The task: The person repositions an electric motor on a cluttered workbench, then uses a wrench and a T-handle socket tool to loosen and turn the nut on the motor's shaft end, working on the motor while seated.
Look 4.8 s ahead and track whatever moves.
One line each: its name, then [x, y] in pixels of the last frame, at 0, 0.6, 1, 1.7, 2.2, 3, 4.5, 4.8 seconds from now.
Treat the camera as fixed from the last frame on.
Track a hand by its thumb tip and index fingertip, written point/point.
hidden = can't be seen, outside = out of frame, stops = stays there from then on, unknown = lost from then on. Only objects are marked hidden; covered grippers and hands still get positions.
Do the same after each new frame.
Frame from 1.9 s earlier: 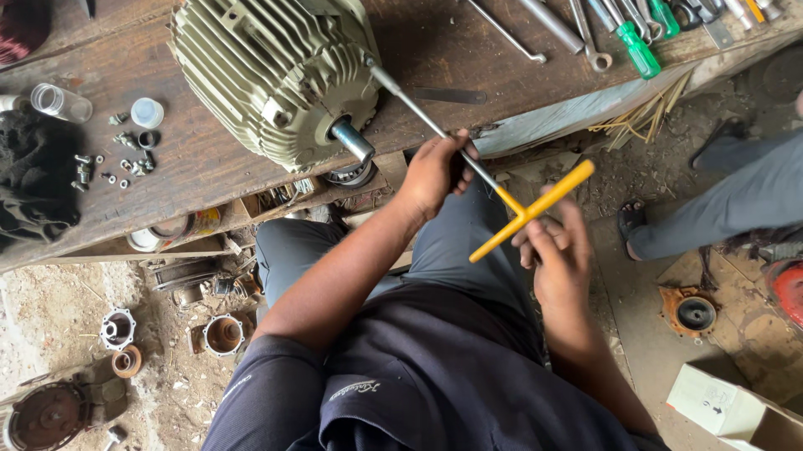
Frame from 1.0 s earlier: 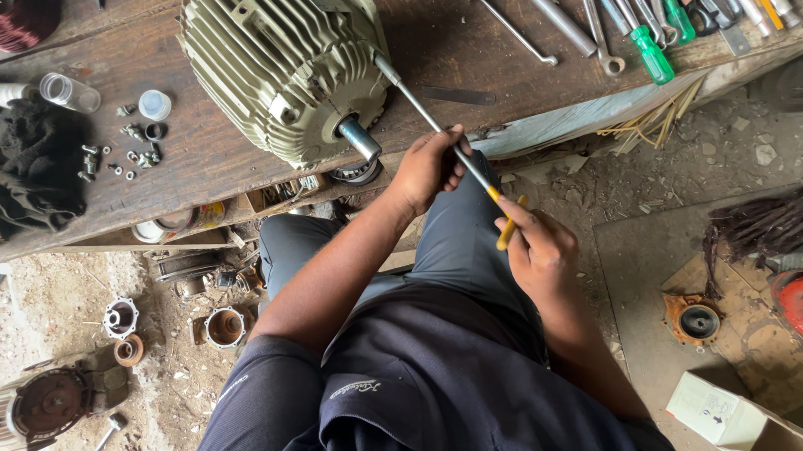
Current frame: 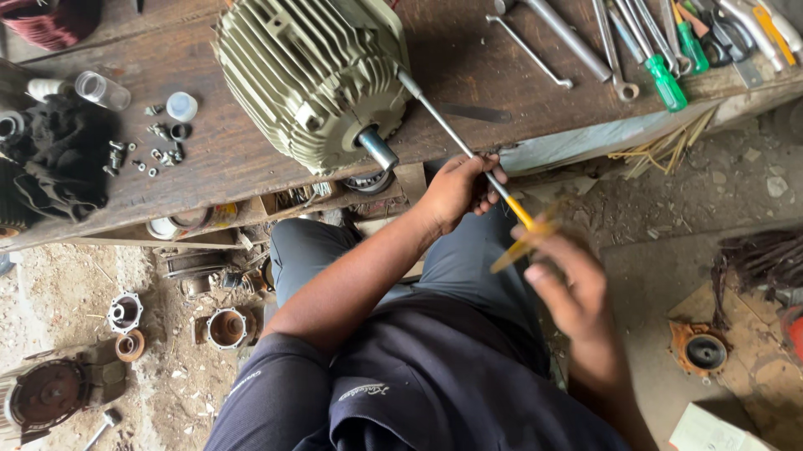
yellow T-handle socket wrench: [489, 175] [491, 171] [489, 173] [485, 172] [490, 170] [489, 171] [374, 256] [363, 252]
small steel bolt: hidden hidden hidden hidden hidden hidden [414, 75] [433, 107]
left hand: [491, 154]/[501, 179] [480, 149]/[495, 167] [474, 144]/[487, 167] [467, 141]/[483, 162] [469, 137]/[487, 158] [466, 137]/[484, 158] [368, 245]/[385, 259] [358, 243]/[374, 256]
right hand: [558, 259]/[550, 217] [578, 242]/[543, 209] [581, 263]/[591, 237] [586, 274]/[612, 226] [568, 258]/[562, 216] [538, 242]/[541, 211] [419, 82]/[418, 69] [436, 120]/[441, 104]

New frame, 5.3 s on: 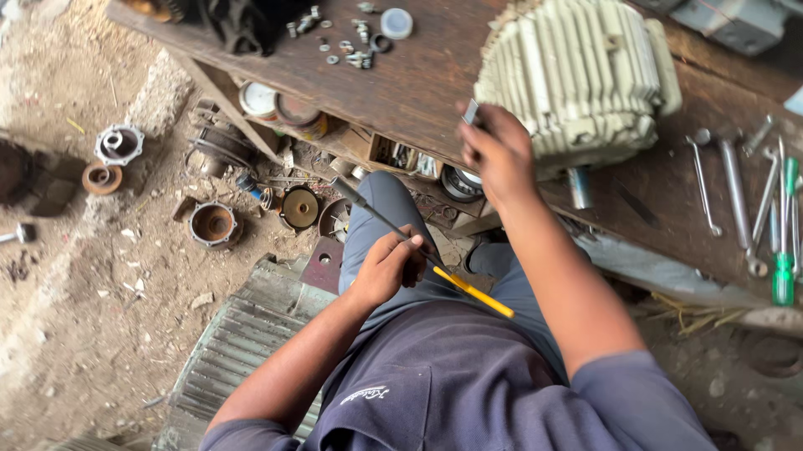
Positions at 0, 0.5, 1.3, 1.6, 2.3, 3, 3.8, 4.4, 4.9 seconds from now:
yellow T-handle socket wrench: [422, 251] [381, 237] [512, 275] [525, 282] [512, 273] [515, 287] [511, 271] [512, 282] [502, 275]
small steel bolt: [470, 113] [376, 61] hidden hidden hidden hidden hidden hidden hidden
left hand: [415, 236]/[425, 253] [370, 223]/[385, 237] [505, 250]/[514, 272] [523, 253]/[527, 278] [517, 240]/[518, 264] [517, 254]/[513, 272] [515, 245]/[514, 262] [513, 243]/[512, 265] [506, 243]/[504, 265]
right hand: [465, 127]/[461, 109] [364, 64]/[380, 36] [552, 355]/[564, 310] [531, 354]/[538, 320] [514, 336]/[517, 307] [504, 405]/[518, 390] [550, 359]/[529, 330] [507, 373]/[499, 361] [494, 369]/[502, 328]

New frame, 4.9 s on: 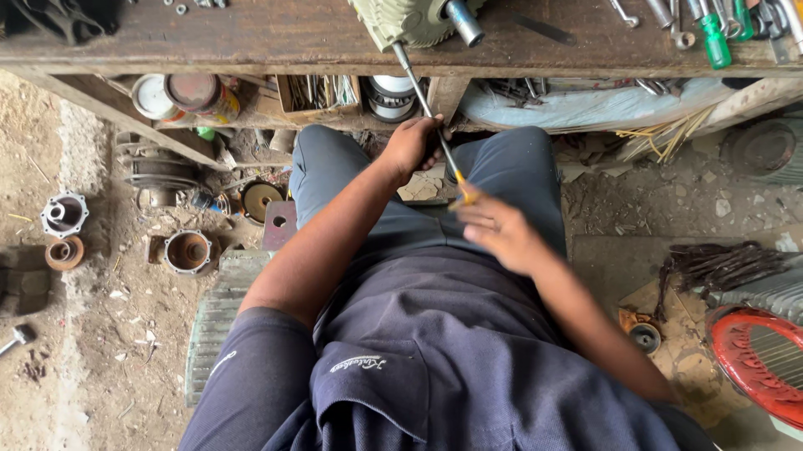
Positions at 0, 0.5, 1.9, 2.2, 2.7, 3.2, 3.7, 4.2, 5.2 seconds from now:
yellow T-handle socket wrench: [444, 143] [453, 142] [448, 136] [451, 139] [446, 140] [450, 137] [447, 140] [448, 135] [480, 152]
left hand: [439, 114]/[447, 137] [439, 103]/[450, 127] [434, 97]/[444, 120] [437, 104]/[446, 123] [432, 102]/[442, 123] [430, 98]/[444, 120] [428, 92]/[439, 117] [424, 90]/[438, 115] [416, 68]/[408, 72]
right hand: [468, 231]/[461, 191] [475, 243]/[475, 214] [499, 223]/[496, 204] [485, 236]/[489, 227] [491, 226]/[492, 181] [506, 210]/[490, 179] [506, 217]/[505, 209] [476, 242]/[464, 227] [514, 214]/[507, 208]

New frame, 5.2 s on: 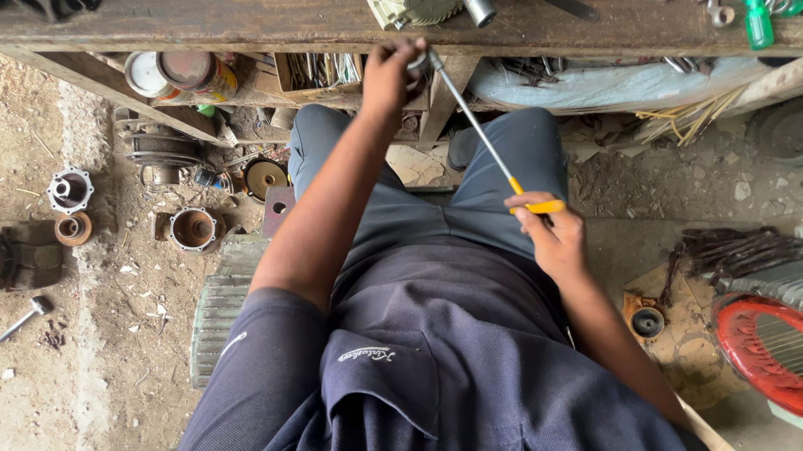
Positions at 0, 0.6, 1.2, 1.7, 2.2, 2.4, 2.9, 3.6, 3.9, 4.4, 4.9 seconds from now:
yellow T-handle socket wrench: [487, 143] [516, 154] outside outside stops
left hand: [421, 47]/[412, 50] [393, 29]/[401, 36] [395, 30]/[403, 37] [394, 35]/[405, 41] [396, 36]/[414, 36] [383, 42]/[393, 46] [363, 68]/[372, 69] [388, 42]/[393, 47] [390, 44]/[394, 51] [404, 50]/[395, 30] [403, 52]/[393, 29]
right hand: [520, 208]/[513, 202] [575, 187]/[571, 175] [659, 43]/[658, 23] [636, 11]/outside [432, 58]/[435, 43] [416, 33]/[416, 34] [405, 18]/[405, 30] [411, 16]/[410, 26] [407, 15]/[406, 28] [409, 17]/[411, 24] [413, 19]/[412, 29]

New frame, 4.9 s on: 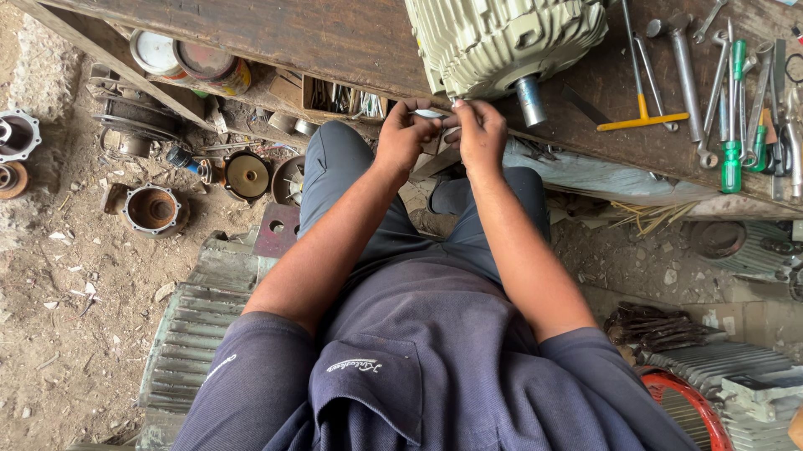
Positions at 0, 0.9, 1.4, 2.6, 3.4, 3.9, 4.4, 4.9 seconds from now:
yellow T-handle socket wrench: [637, 78] [637, 78] [637, 78] [637, 78] [637, 78] [633, 85] [615, 89] [598, 210]
small steel bolt: [455, 100] [454, 101] [452, 102] [278, 7] hidden hidden hidden hidden
left hand: [438, 121]/[433, 96] [434, 108]/[434, 111] [436, 106]/[437, 110] [290, 13]/[273, 19] [408, 143]/[399, 132] [530, 88]/[516, 107] [498, 127]/[495, 147] [530, 198]/[529, 194]
right hand: [457, 97]/[452, 103] [454, 97]/[450, 102] [454, 99]/[450, 105] [423, 179]/[436, 173] [527, 143]/[530, 141] [597, 109]/[611, 107] [617, 130]/[614, 105] [611, 262]/[622, 260]

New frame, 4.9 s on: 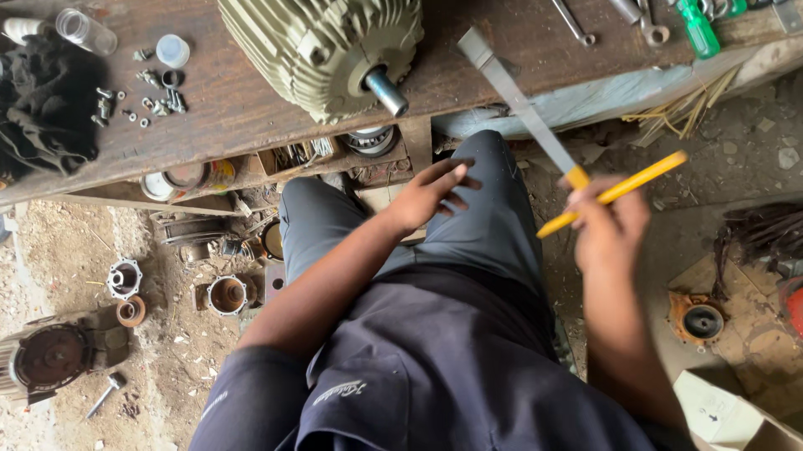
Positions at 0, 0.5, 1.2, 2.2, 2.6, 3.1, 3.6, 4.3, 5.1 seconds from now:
yellow T-handle socket wrench: [552, 145] [466, 165] stops
left hand: [458, 170]/[469, 163] [451, 142]/[456, 146] [445, 143]/[449, 145] [450, 140]/[455, 148] [447, 139]/[450, 147] stops
right hand: [578, 198]/[588, 191] [492, 204]/[501, 200] [488, 206]/[496, 201] [485, 207]/[488, 208] [485, 210]/[489, 208] [483, 208]/[490, 209] [487, 209]/[491, 209] [492, 213]/[491, 207] [486, 211]/[491, 212]

